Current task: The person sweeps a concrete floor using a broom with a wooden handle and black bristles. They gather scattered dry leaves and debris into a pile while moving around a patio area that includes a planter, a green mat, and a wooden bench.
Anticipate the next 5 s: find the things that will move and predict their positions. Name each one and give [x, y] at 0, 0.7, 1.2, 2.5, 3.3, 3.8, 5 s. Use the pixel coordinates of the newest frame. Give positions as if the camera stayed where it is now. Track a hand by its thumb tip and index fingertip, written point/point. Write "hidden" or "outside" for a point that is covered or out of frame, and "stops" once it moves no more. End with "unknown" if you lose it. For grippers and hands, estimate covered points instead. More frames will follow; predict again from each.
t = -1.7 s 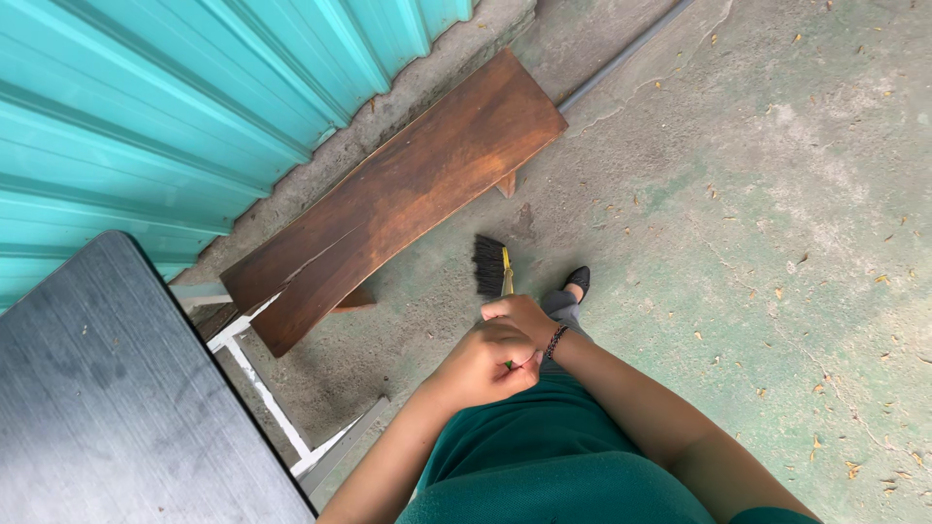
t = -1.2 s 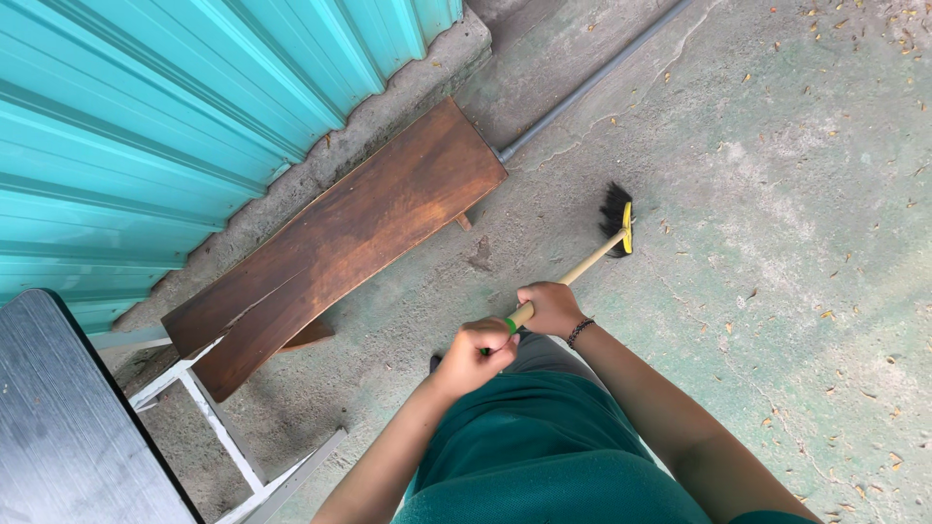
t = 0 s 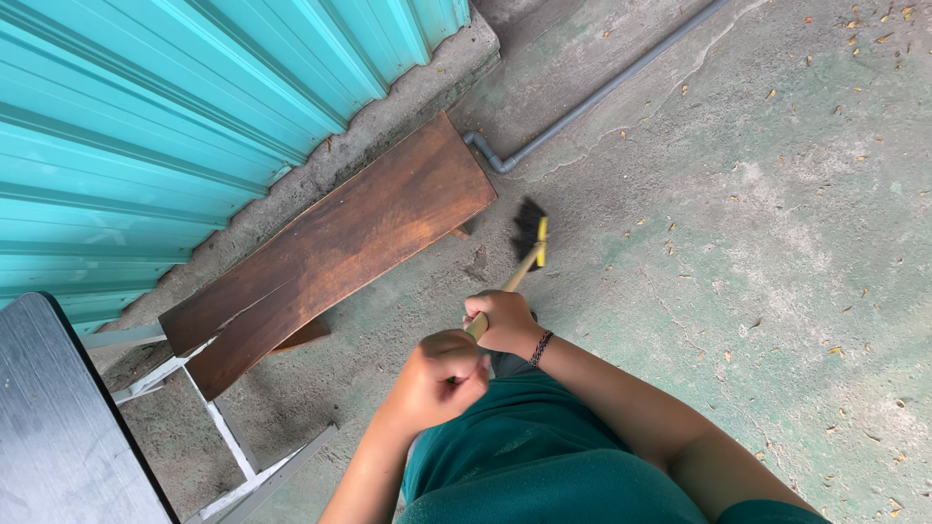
broom with wooden handle and black bristles: [521, 271] [594, 268] [626, 359] [572, 453] outside outside outside
left hand: [486, 366]/[452, 378] [531, 338]/[499, 335] [542, 334]/[532, 310] [541, 399]/[553, 363] outside outside outside
right hand: [466, 322]/[479, 320] [523, 302]/[533, 301] [554, 317]/[555, 328] [538, 352]/[538, 361] [594, 493]/[586, 512] [652, 464]/[645, 473] outside

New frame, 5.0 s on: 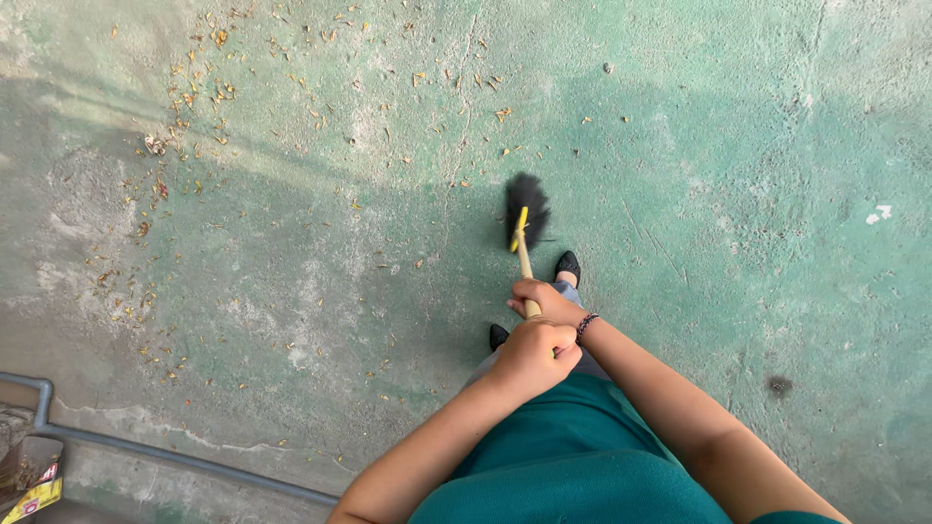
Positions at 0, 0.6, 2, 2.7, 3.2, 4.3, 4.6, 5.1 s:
broom with wooden handle and black bristles: [524, 258] [618, 173] [598, 37] [397, 89] outside outside outside outside
left hand: [572, 345]/[552, 353] [686, 297]/[661, 300] [610, 116]/[585, 123] [543, 73]/[529, 82] outside/[472, 6] outside outside outside
right hand: [508, 305]/[524, 304] [581, 243]/[595, 244] [557, 131]/[571, 130] [437, 131]/[450, 130] [501, 60]/[510, 57] outside outside outside

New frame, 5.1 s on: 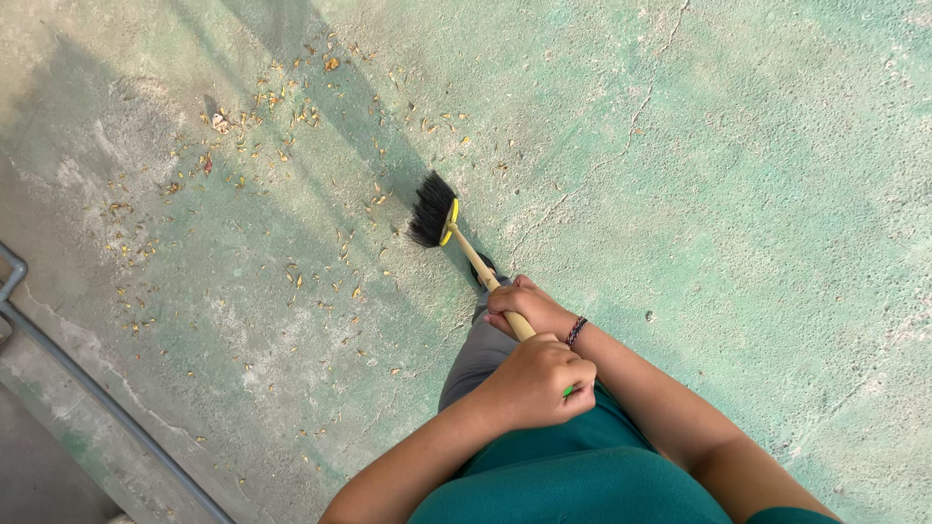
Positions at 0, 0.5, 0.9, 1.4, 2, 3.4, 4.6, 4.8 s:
broom with wooden handle and black bristles: [470, 255] [573, 200] [432, 207] [492, 145] [398, 144] [525, 32] [409, 29] [342, 19]
left hand: [590, 385]/[568, 389] [534, 298]/[509, 301] [520, 285]/[505, 289] [470, 268]/[430, 271] [506, 205]/[489, 214] [595, 56]/[571, 67] [470, 37]/[456, 49] [462, 11]/[446, 21]
right hand: [488, 323]/[504, 323] [525, 269]/[543, 267] [451, 270]/[467, 265] [474, 234]/[486, 231] [427, 210]/[445, 205] [518, 123]/[536, 118] [435, 107]/[446, 97] [397, 88]/[410, 78]

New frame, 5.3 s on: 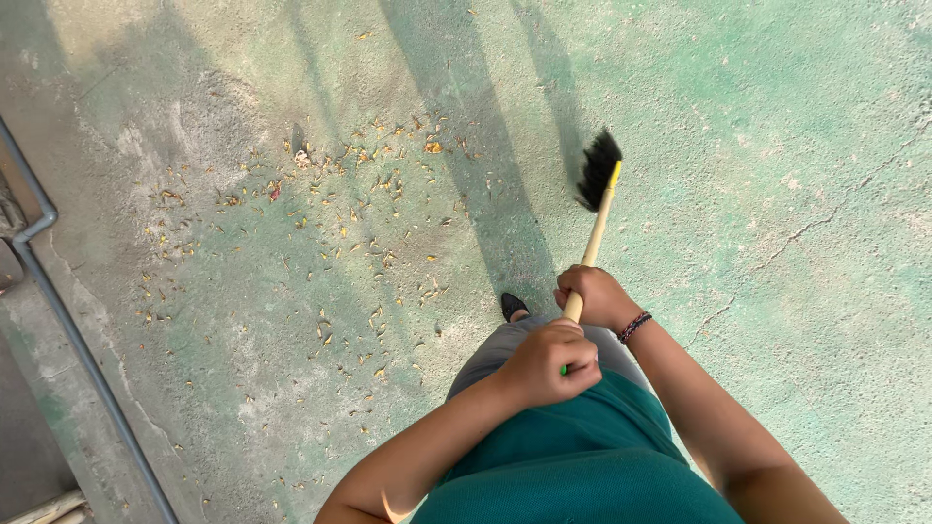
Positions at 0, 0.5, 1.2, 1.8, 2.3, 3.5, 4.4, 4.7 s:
broom with wooden handle and black bristles: [597, 233] [492, 234] [564, 86] [486, 148] [509, 77] [368, 34] [323, 58] outside
left hand: [598, 366]/[570, 370] [559, 312]/[542, 323] [629, 186]/[598, 195] [619, 155]/[611, 169] [617, 106]/[593, 119] [478, 26]/[464, 38] [442, 12]/[437, 29] outside
right hand: [559, 296]/[574, 298] [496, 299]/[512, 289] [550, 178]/[567, 174] [522, 203]/[535, 192] [526, 163]/[539, 153] [408, 109]/[423, 101] [376, 102]/[383, 91] [388, 43]/[398, 32]

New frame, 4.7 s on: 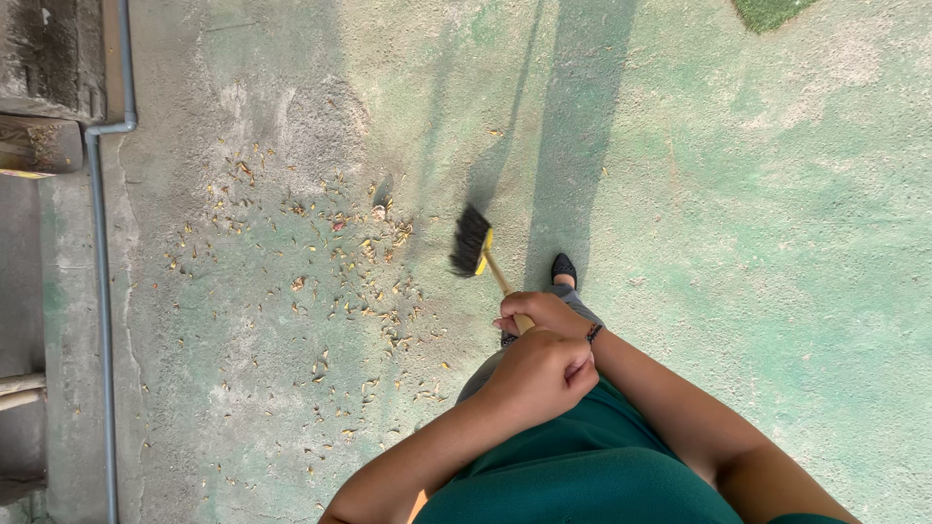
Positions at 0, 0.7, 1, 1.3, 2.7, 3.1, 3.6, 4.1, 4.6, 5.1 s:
broom with wooden handle and black bristles: [497, 272] [597, 204] [524, 211] [564, 157] [499, 22] outside outside outside outside [280, 35]
left hand: [594, 365]/[566, 375] [635, 280]/[617, 293] [654, 272]/[640, 283] [683, 238]/[654, 252] [531, 78]/[496, 95] [605, 35]/[573, 41] outside outside outside outside
right hand: [501, 331]/[516, 326] [570, 270]/[581, 264] [541, 270]/[560, 265] [561, 218]/[574, 218] [487, 107]/[500, 112] [586, 35]/[595, 37] [515, 41]/[527, 33] [481, 8]/outside [425, 83]/[434, 70] [346, 92]/[353, 82]

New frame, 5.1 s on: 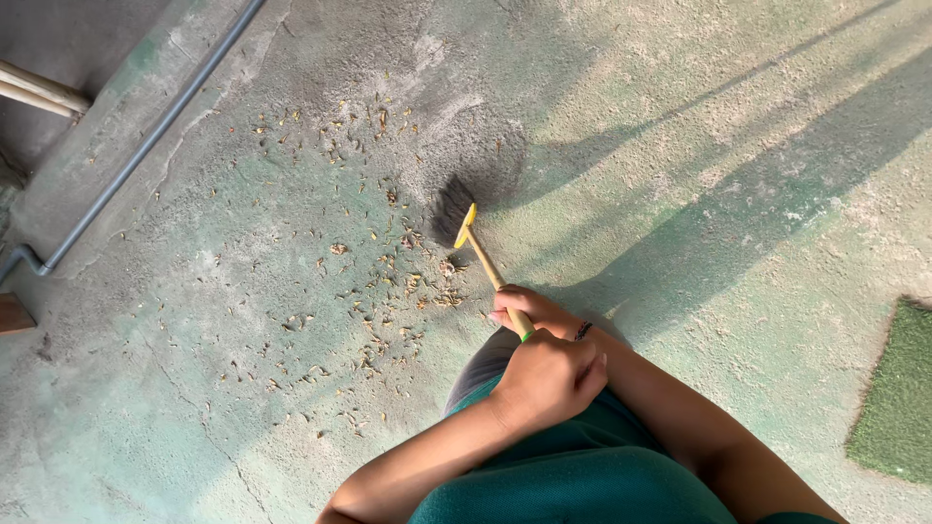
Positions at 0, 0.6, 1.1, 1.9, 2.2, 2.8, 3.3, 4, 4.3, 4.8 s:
broom with wooden handle and black bristles: [484, 259] [560, 182] [415, 186] [491, 98] [410, 154] [461, 267] [497, 274] [526, 357] [532, 364] [416, 285]
left hand: [603, 364]/[580, 374] [538, 274]/[517, 289] [555, 204]/[543, 221] [528, 154]/[517, 174] [525, 137]/[521, 152] [528, 247]/[531, 289] [598, 258]/[595, 273] [643, 365]/[667, 408] [581, 308]/[580, 317] [522, 306]/[530, 324]
right hand: [491, 318]/[504, 314] [519, 250]/[534, 247] [457, 237]/[468, 229] [491, 178]/[505, 167] [458, 203]/[467, 190] [551, 312]/[536, 299] [569, 285]/[563, 280] [603, 367]/[593, 350] [583, 345]/[577, 329] [500, 310]/[497, 296]

